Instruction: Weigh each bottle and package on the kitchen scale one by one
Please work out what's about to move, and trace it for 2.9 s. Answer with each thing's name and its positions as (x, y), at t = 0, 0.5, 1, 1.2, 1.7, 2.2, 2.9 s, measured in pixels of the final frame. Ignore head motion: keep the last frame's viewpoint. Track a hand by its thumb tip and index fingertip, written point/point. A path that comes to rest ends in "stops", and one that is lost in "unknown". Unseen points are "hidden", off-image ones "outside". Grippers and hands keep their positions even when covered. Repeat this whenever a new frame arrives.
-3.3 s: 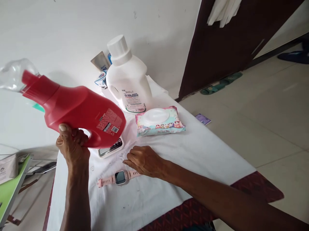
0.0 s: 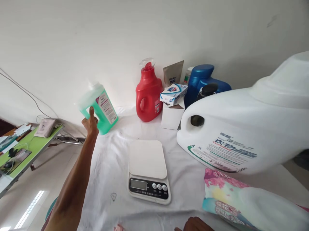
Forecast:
clear bottle of green liquid: (98, 109) (52, 167) (94, 145) (116, 133) (129, 127) (130, 125) (130, 125)
left hand: (94, 106)/(90, 121) (30, 174)/(31, 189) unknown

